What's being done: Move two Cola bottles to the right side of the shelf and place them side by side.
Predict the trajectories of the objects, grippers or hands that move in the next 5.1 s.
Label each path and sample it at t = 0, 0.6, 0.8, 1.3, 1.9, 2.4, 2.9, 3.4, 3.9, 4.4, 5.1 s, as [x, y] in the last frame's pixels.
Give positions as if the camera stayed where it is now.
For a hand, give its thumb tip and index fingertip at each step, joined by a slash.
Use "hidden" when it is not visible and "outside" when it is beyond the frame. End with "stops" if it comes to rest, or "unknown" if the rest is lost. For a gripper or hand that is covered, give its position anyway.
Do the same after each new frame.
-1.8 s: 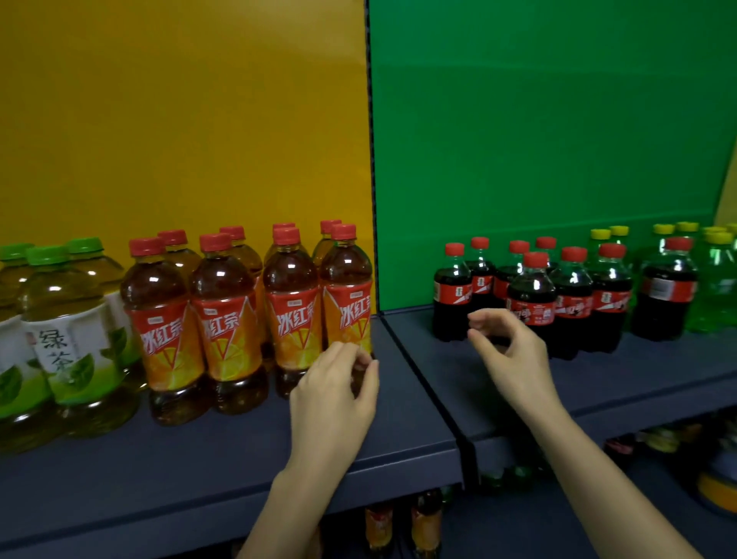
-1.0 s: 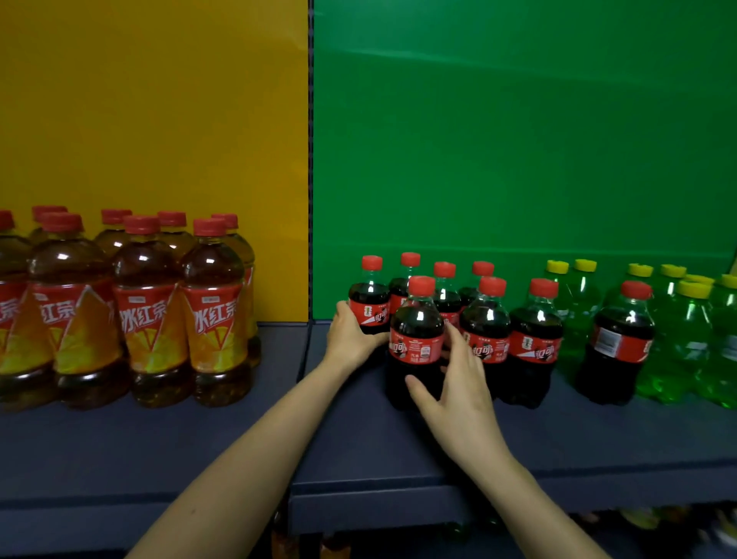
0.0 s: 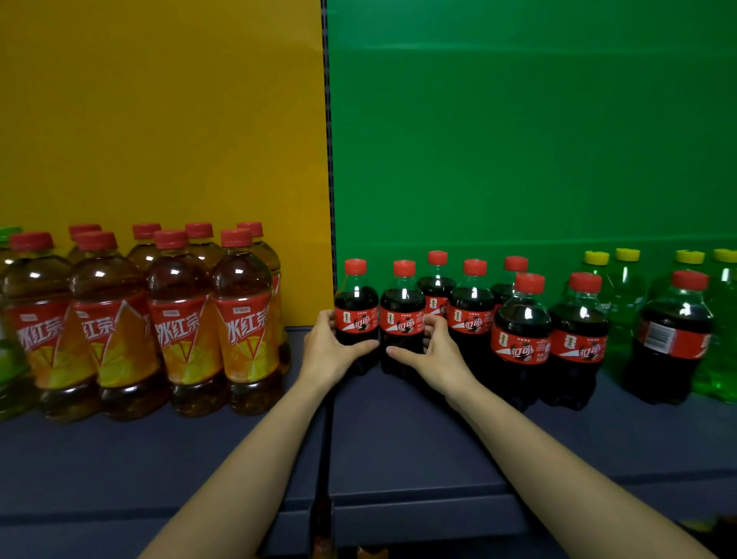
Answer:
small cola bottle with red cap: [356, 317] [363, 314] [363, 314] [362, 313] [372, 307] stops
small cola bottle with red cap: [435, 301] [435, 301] [435, 301] [435, 301] [435, 301] [435, 301] [437, 301] [437, 297] [442, 248] [409, 183] [354, 338]
small cola bottle with red cap: [472, 316] [472, 316] [472, 316] [472, 316] [472, 316] [472, 316] [468, 318] [471, 316] [485, 257] [489, 176] [418, 343]
left hand: [377, 342]/[344, 310] [378, 339]/[347, 309] [379, 339]/[348, 307] [376, 330]/[341, 303] [399, 272]/[389, 256] [449, 269]/[430, 261] [445, 297]/[432, 289] [449, 290]/[433, 282] [457, 237]/[436, 231] [416, 157]/[407, 153] [359, 325]/[360, 296]
right hand: [383, 351]/[414, 317] [395, 345]/[424, 316] [396, 344]/[424, 313] [407, 342]/[429, 309] [491, 261]/[484, 248] [468, 283]/[460, 264] [476, 312]/[463, 285] [468, 308]/[470, 285] [483, 252]/[487, 229] [484, 159]/[490, 133] [407, 339]/[420, 290]

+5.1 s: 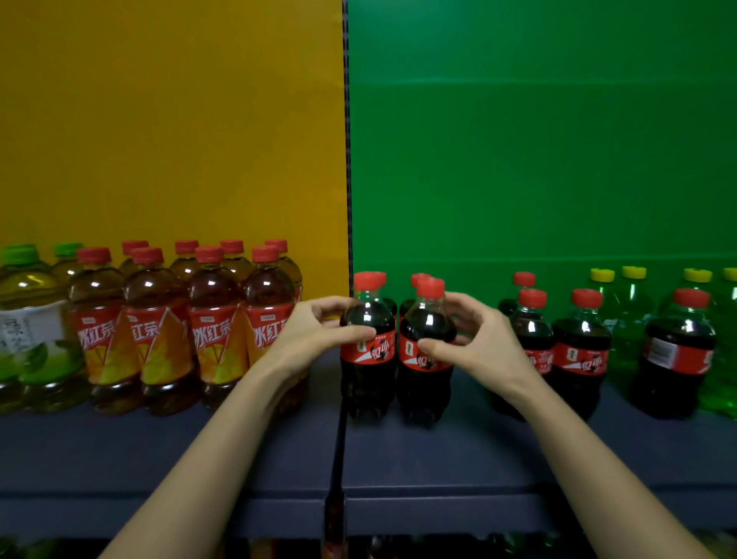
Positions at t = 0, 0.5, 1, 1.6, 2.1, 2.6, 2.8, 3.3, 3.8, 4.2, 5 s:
small cola bottle with red cap: [367, 346] [375, 361] [376, 344] stops
small cola bottle with red cap: [527, 354] [527, 354] [527, 354] [527, 354] [518, 350] [483, 331] [482, 327] [476, 325] [470, 322] [474, 316] [474, 316]
small cola bottle with red cap: [578, 355] [578, 355] [578, 355] [578, 355] [578, 355] [593, 355] [574, 357] [574, 357] [574, 357] [574, 357] [551, 356]
small cola bottle with red cap: [676, 354] [676, 354] [676, 354] [676, 354] [676, 354] [676, 354] [676, 354] [676, 354] [676, 354] [676, 354] [661, 356]
left hand: [372, 334]/[373, 307] [394, 387]/[370, 333] [390, 364]/[364, 323] [502, 376]/[486, 343] [544, 372]/[504, 329] [506, 343]/[466, 312] [500, 339]/[464, 312] [492, 347]/[458, 319] [485, 344]/[454, 315] [547, 372]/[518, 305] [589, 384]/[549, 339]
right hand: [416, 347]/[427, 303] [418, 389]/[440, 337] [415, 369]/[436, 336] [554, 366]/[546, 353] [603, 313]/[579, 303] [604, 330]/[579, 310] [583, 309]/[560, 309] [536, 319]/[523, 325] unknown

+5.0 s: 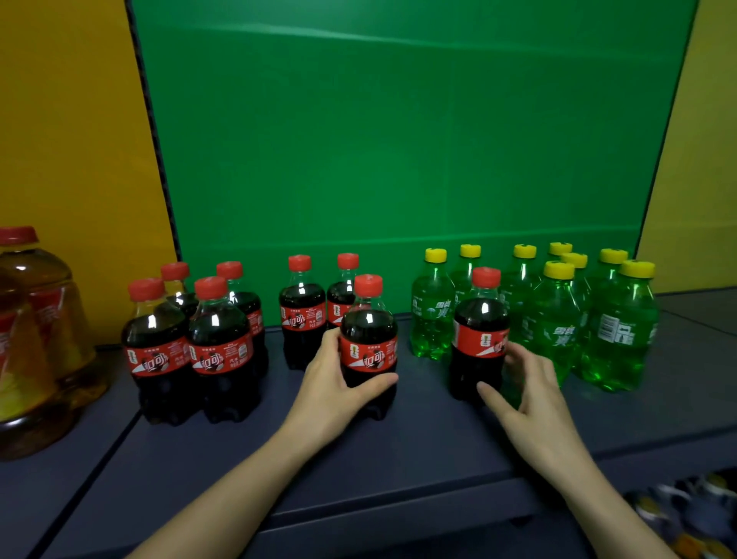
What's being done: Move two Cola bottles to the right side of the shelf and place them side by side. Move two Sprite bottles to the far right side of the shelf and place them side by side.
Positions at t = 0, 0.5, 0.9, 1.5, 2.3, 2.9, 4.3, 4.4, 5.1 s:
small cola bottle with red cap: [368, 348] [338, 354] [303, 346] stops
small cola bottle with red cap: [479, 337] [432, 346] [372, 340] [355, 337] stops
green Sprite bottle with yellow cap: [621, 327] [621, 327] [621, 327] [621, 327] [621, 327] [621, 327] [620, 328] [619, 328] [607, 336]
left hand: [395, 377]/[366, 329] [359, 390]/[330, 333] [326, 379]/[280, 316] [320, 369]/[267, 307] [456, 352]/[427, 309] [450, 333]/[412, 310] [575, 357]/[521, 317] [577, 360]/[521, 319] [571, 372]/[552, 336]
right hand: [475, 387]/[497, 340] [415, 390]/[427, 338] [352, 379]/[371, 330] [332, 378]/[355, 326] [470, 333]/[488, 299] [460, 318]/[486, 296] [636, 355]/[640, 317] [633, 360]/[630, 318] [609, 381]/[598, 336]

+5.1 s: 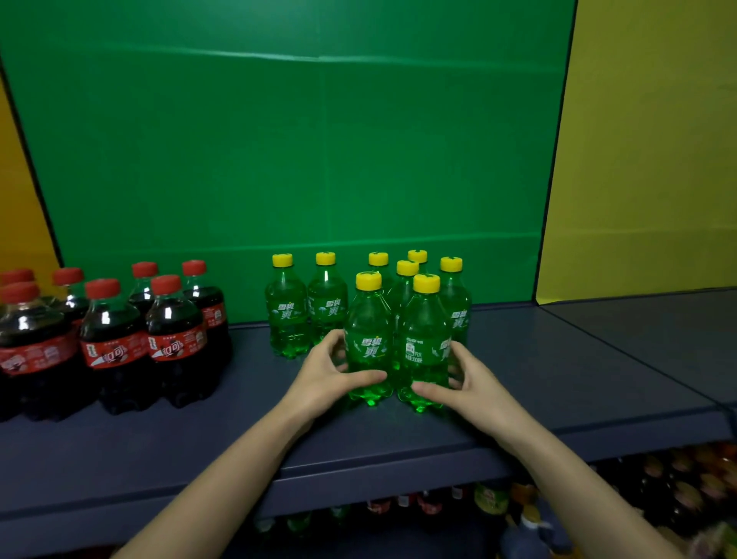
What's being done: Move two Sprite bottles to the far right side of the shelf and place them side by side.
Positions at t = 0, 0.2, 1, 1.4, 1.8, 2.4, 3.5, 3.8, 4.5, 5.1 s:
green Sprite bottle with yellow cap: [368, 340] [348, 347] [280, 329] stops
green Sprite bottle with yellow cap: [425, 343] [414, 347] [329, 326] stops
green Sprite bottle with yellow cap: [403, 315] [403, 315] [403, 315] [403, 315] [403, 315] [462, 315] [470, 317] stops
left hand: [383, 378]/[367, 343] [375, 382]/[343, 351] [298, 357]/[276, 329] [290, 351]/[258, 315] [344, 354]/[344, 332] [392, 334]/[355, 314] [384, 329]/[349, 311] stops
right hand: [407, 388]/[424, 343] [392, 387]/[431, 332] [305, 354]/[349, 316] [305, 353]/[349, 312] [357, 350]/[377, 310] [406, 343]/[424, 304] [397, 323]/[430, 301] [402, 323]/[434, 301] [402, 324]/[433, 300] [399, 328]/[428, 303]

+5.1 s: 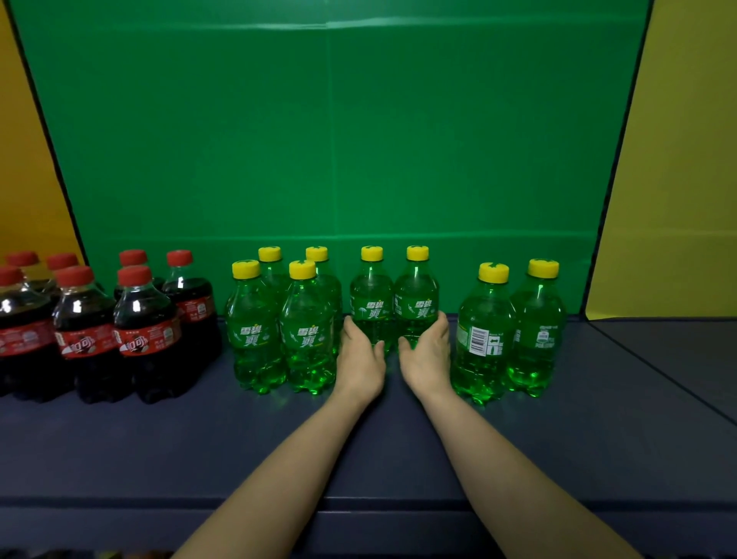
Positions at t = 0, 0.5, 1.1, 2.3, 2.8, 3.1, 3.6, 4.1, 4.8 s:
green Sprite bottle with yellow cap: [485, 334] [485, 334] [485, 332] [415, 336] [400, 335] [392, 335] [374, 330] stops
green Sprite bottle with yellow cap: [534, 328] [534, 328] [534, 328] [471, 333] [470, 334] [462, 336] [428, 330] stops
left hand: [380, 340]/[345, 313] [381, 347]/[349, 308] [548, 388]/[464, 320] [460, 373]/[407, 324] [440, 365]/[380, 312] [419, 368]/[371, 317] [395, 356]/[346, 303] [386, 350]/[342, 305] [285, 364]/[226, 307]
right hand: [401, 338]/[440, 311] [391, 358]/[431, 318] [559, 371]/[567, 337] [450, 377]/[479, 322] [447, 376]/[475, 320] [440, 373]/[463, 319] [408, 368]/[436, 321] [417, 361]/[439, 320] [411, 362]/[447, 300]

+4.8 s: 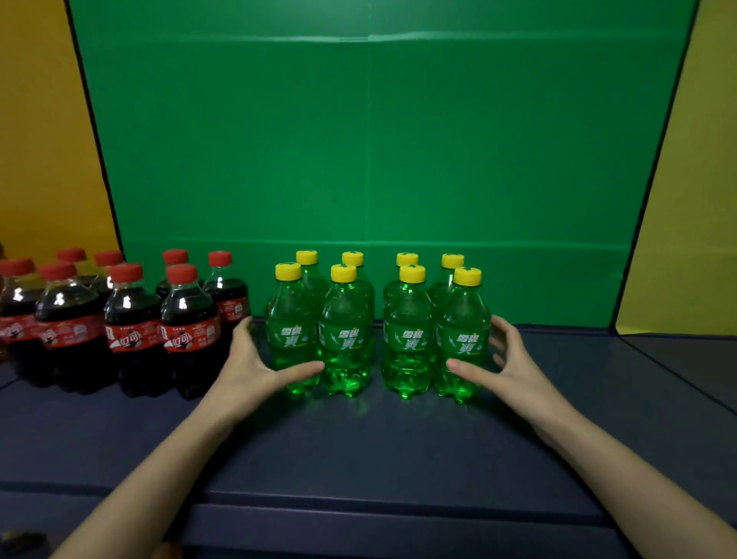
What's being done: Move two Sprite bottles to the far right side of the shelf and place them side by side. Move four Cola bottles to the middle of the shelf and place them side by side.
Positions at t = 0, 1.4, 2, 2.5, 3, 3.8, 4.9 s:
small cola bottle with red cap: [23, 325] [23, 325] [23, 325] [23, 325] outside [27, 326] outside
small cola bottle with red cap: [70, 330] [70, 330] [70, 330] [70, 330] [70, 330] [65, 330] [16, 332]
small cola bottle with red cap: [227, 307] [227, 307] [227, 307] [227, 307] [227, 307] [204, 295] [88, 298]
small cola bottle with red cap: [176, 294] [176, 294] [176, 294] [176, 294] [176, 294] [162, 292] [55, 297]
small cola bottle with red cap: [135, 332] [135, 332] [135, 332] [135, 332] [135, 332] [139, 331] [59, 334]
small cola bottle with red cap: [191, 332] [191, 332] [191, 332] [191, 332] [181, 333] [188, 332] [93, 332]
left hand: [323, 366]/[264, 308] [337, 372]/[311, 309] [204, 382]/[202, 380] [4, 375]/[5, 378] outside/[29, 300] [36, 365]/[82, 306] outside
right hand: [450, 369]/[481, 308] [417, 369]/[458, 307] [447, 397]/[449, 396] [210, 390]/[206, 362] [135, 370]/[227, 306] [142, 368]/[224, 295] [11, 396]/[4, 385]

